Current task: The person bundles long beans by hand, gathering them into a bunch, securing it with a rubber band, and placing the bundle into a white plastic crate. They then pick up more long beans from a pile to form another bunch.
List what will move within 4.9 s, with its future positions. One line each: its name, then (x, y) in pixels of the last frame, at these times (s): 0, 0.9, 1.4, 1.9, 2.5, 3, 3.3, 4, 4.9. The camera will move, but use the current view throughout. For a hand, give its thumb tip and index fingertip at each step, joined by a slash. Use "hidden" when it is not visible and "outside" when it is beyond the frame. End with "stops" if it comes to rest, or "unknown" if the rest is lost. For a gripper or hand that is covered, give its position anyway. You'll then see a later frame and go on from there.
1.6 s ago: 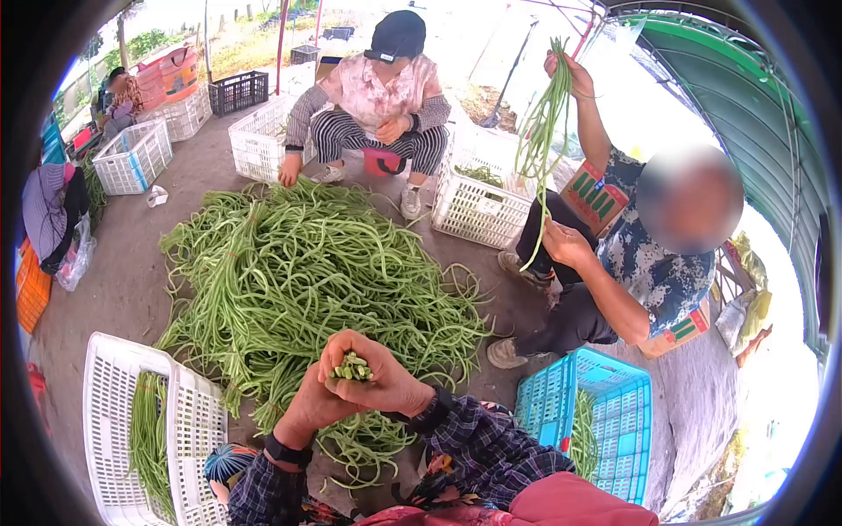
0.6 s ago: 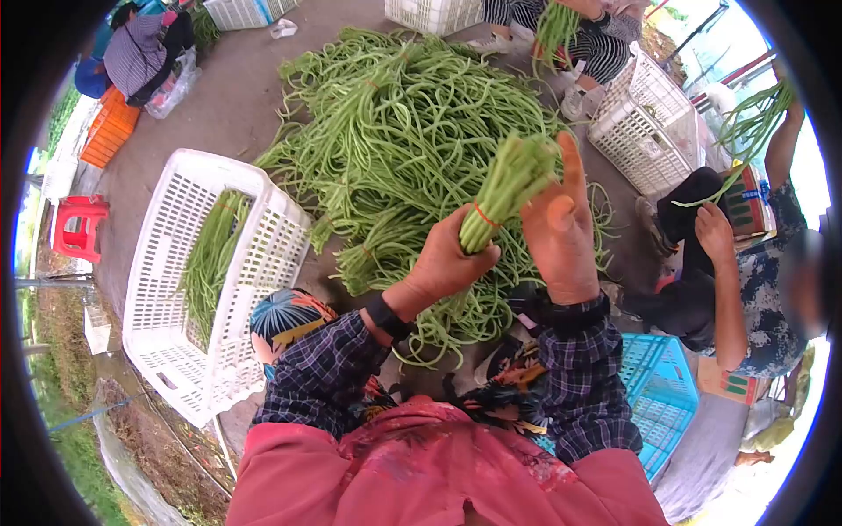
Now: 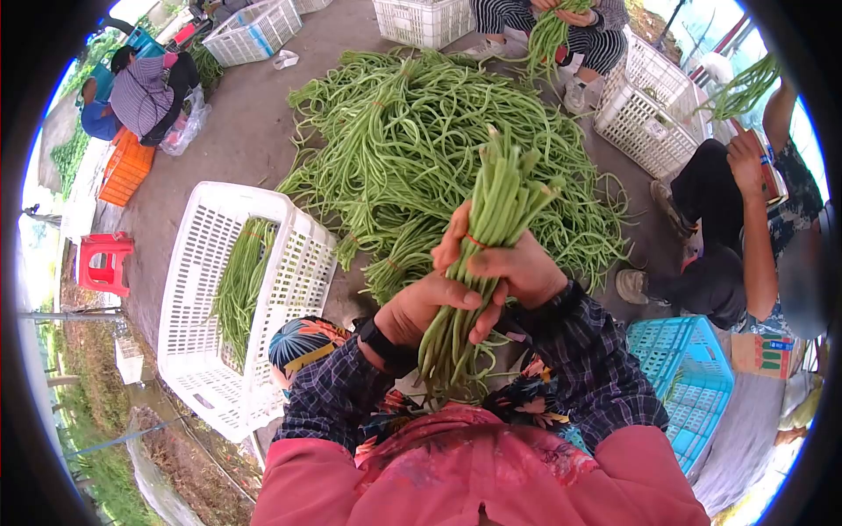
rubber-banded bundle of long beans: (476, 256) (518, 225) (518, 232) (499, 262) (572, 237) (524, 245) (527, 255) (126, 357) (234, 313)
left hand: (476, 301)/(500, 299) (500, 271)/(485, 230) (493, 277)/(477, 249) (490, 321)/(506, 309) (519, 297)/(494, 223) (533, 270)/(499, 222) (529, 274)/(513, 231) (49, 357)/(54, 337) (239, 342)/(230, 330)
right hand: (473, 262)/(456, 232) (496, 217)/(503, 193) (533, 182)/(539, 160) (505, 263)/(470, 205) (557, 217)/(569, 178) (533, 224)/(536, 181) (577, 239)/(559, 175) (556, 195)/(548, 174) (521, 213)/(519, 207)

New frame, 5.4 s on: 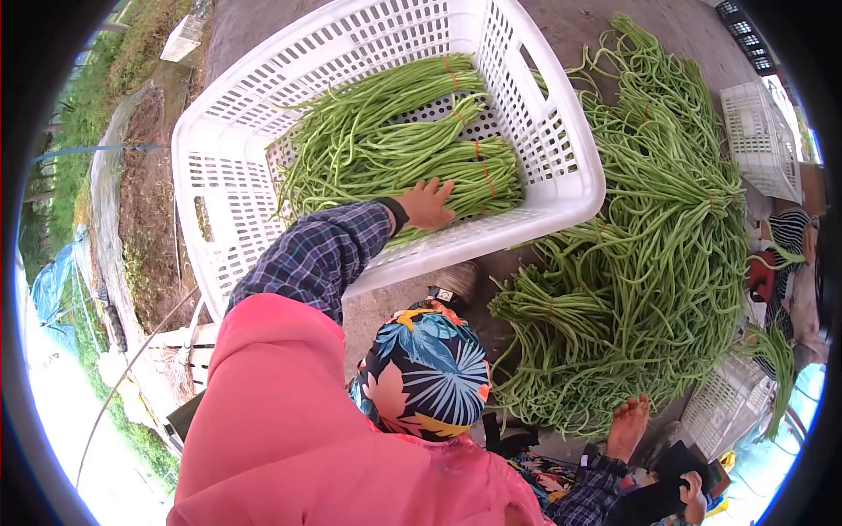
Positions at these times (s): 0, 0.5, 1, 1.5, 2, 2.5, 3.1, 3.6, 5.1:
rubber-banded bundle of long beans: (414, 174) (411, 175) (406, 201) stops
rubber-banded bundle of long beans: (566, 316) (566, 316) (566, 316) (566, 316) (566, 316) (566, 316) (565, 313) (589, 391) (651, 525)
left hand: (449, 222)/(446, 185) (434, 223)/(457, 193) (423, 197)/(421, 178) (424, 176)/(421, 146) (419, 154)/(413, 137) (528, 124)/(533, 88) (597, 495)/(634, 455) (624, 502)/(657, 468) outside/(628, 515)
right hand: (644, 405)/(643, 395) (636, 398)/(635, 389) (659, 421)/(660, 410) (644, 404)/(643, 395) (640, 391)/(641, 380) (613, 373)/(619, 361) (562, 304)/(561, 292) (580, 409)/(605, 397) outside/(692, 517)

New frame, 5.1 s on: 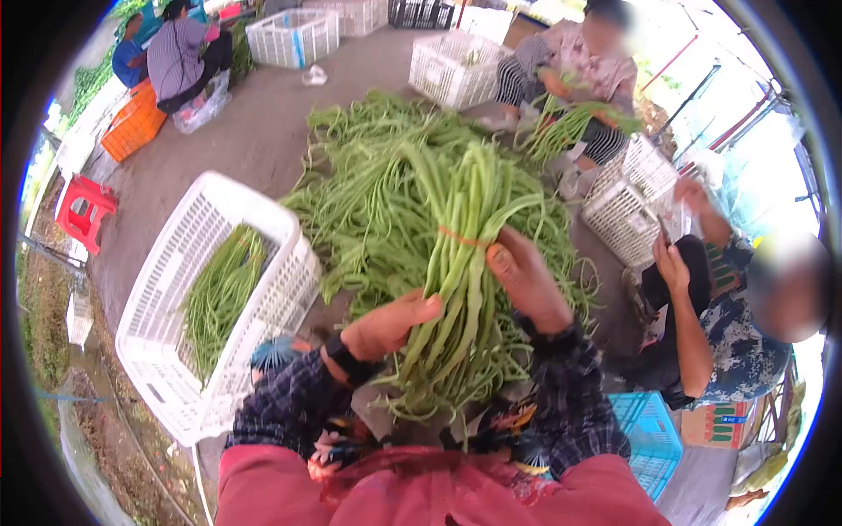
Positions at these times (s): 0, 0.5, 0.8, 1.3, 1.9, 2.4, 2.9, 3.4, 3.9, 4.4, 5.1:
rubber-banded bundle of long beans: (460, 276) (442, 248) (444, 261) (427, 282) (416, 233) (346, 227) (409, 258) (408, 257) (332, 241) (356, 236) (349, 243)
handful of loose long beans: hidden hidden hidden hidden hidden (543, 303) (471, 270) (468, 268) (540, 303) (594, 299) (588, 306)
left hand: (435, 299)/(470, 306) (461, 282)/(454, 228) (464, 305)/(464, 243) (454, 322)/(447, 254) (423, 229)/(428, 214) (320, 204)/(349, 184) (396, 228)/(428, 223) (407, 232)/(429, 232) (278, 196)/(319, 183) (286, 195)/(304, 184) (301, 198)/(323, 191)
right hand: (491, 252)/(471, 224) (462, 268)/(484, 215) (467, 275)/(479, 220) (446, 293)/(461, 228) (440, 249)/(449, 206) (554, 258)/(542, 253) (436, 289)/(449, 270) (447, 274)/(433, 246) (558, 314)/(533, 291) (651, 267)/(640, 265) (642, 266)/(636, 263)

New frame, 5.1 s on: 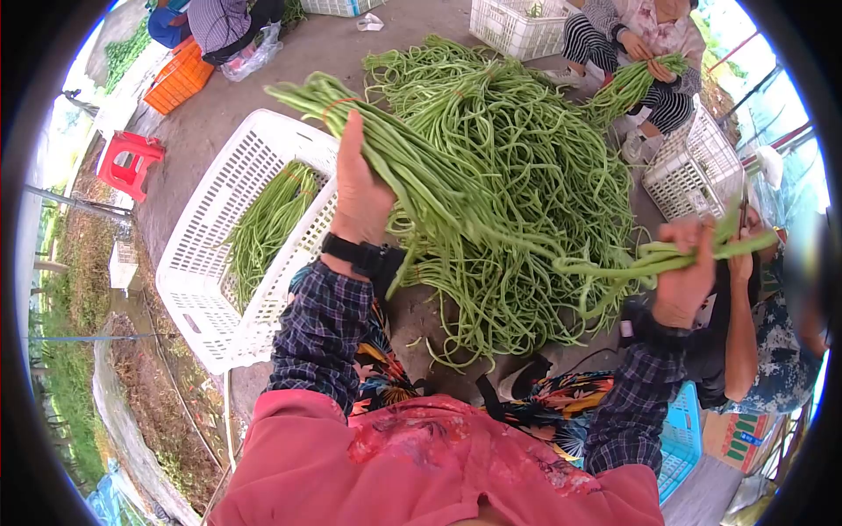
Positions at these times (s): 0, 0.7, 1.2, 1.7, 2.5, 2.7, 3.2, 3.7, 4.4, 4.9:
rubber-banded bundle of long beans: (401, 164) (493, 169) (488, 201) (456, 177) (460, 180) (457, 179) (478, 203) (476, 193) (455, 189) (403, 181)
handful of loose long beans: (651, 263) (543, 194) (546, 210) (529, 221) (542, 217) (528, 221) (601, 206) (557, 220) (545, 248) (614, 286)
left hand: (351, 116)/(375, 111) (516, 177)/(493, 129) (512, 244)/(510, 163) (483, 162)/(465, 141) (450, 142)/(476, 135) (449, 138)/(469, 131) (487, 176)/(490, 147) (474, 160)/(500, 158) (410, 117)/(439, 129) (358, 114)/(383, 119)
right hand: (710, 229)/(705, 224) (496, 207)/(518, 191) (523, 212)/(520, 194) (505, 229)/(503, 216) (508, 220)/(518, 211) (488, 229)/(500, 211) (592, 201)/(576, 188) (541, 208)/(520, 198) (524, 258)/(519, 251) (652, 255)/(643, 247)

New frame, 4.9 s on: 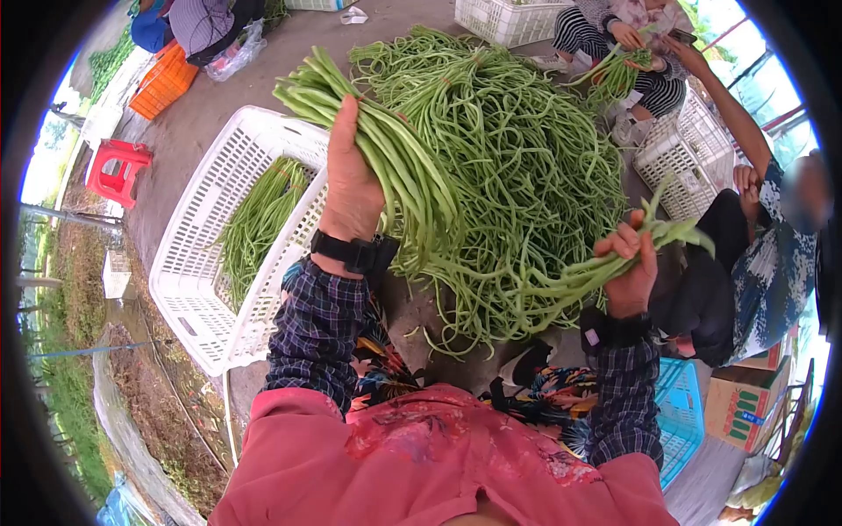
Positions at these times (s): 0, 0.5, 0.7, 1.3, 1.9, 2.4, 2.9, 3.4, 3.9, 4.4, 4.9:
rubber-banded bundle of long beans: (395, 164) (448, 172) (466, 182) (429, 163) (434, 167) (480, 181) (427, 166) (402, 142) (454, 185) (455, 169) (434, 181)
handful of loose long beans: (612, 263) (546, 193) (524, 189) (532, 206) (571, 221) (534, 192) (532, 223) (709, 323) hidden (618, 463) hidden
left hand: (347, 99)/(372, 103) (425, 113)/(448, 121) (453, 123)/(476, 130) (376, 102)/(419, 111) (357, 103)/(404, 106) (464, 133)/(496, 140) (349, 100)/(399, 102) (348, 97)/(386, 94) (392, 105)/(432, 107) (422, 136)/(421, 103) (368, 113)/(428, 121)
right hand: (649, 231)/(639, 223) (506, 207)/(519, 192) (488, 198)/(505, 186) (509, 218)/(502, 205) (550, 227)/(553, 213) (499, 200)/(511, 182) (507, 240)/(504, 222) (760, 304)/(758, 295) unknown

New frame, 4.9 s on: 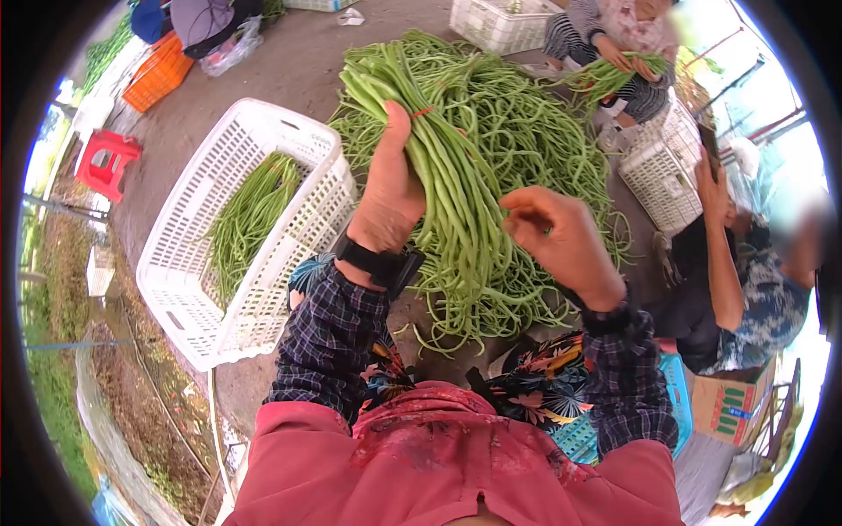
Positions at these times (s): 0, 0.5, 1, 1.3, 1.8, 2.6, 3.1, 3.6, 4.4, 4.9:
rubber-banded bundle of long beans: (445, 171) (463, 155) (459, 202) (464, 182) (472, 178) (496, 176) (476, 174) (402, 146) (503, 183) (477, 165)
a few loose long beans: hidden hidden hidden (498, 181) (492, 181) (511, 193) (505, 185) (580, 246) (539, 191) (531, 208)
left hand: (386, 102)/(441, 114) (470, 136)/(477, 131) (477, 179)/(484, 169) (458, 145)/(485, 161) (451, 114)/(479, 141) (520, 158)/(514, 144) (487, 135)/(485, 138) (329, 79)/(393, 82) (489, 110)/(523, 135) (442, 99)/(477, 112)
right hand: (510, 230)/(512, 195) (454, 226)/(482, 180) (487, 233)/(478, 203) (509, 206)/(499, 186) (509, 203)/(508, 183) (505, 198)/(510, 186) (501, 187)/(505, 183) (596, 227)/(579, 239) (514, 197)/(529, 186) (517, 219)/(529, 219)

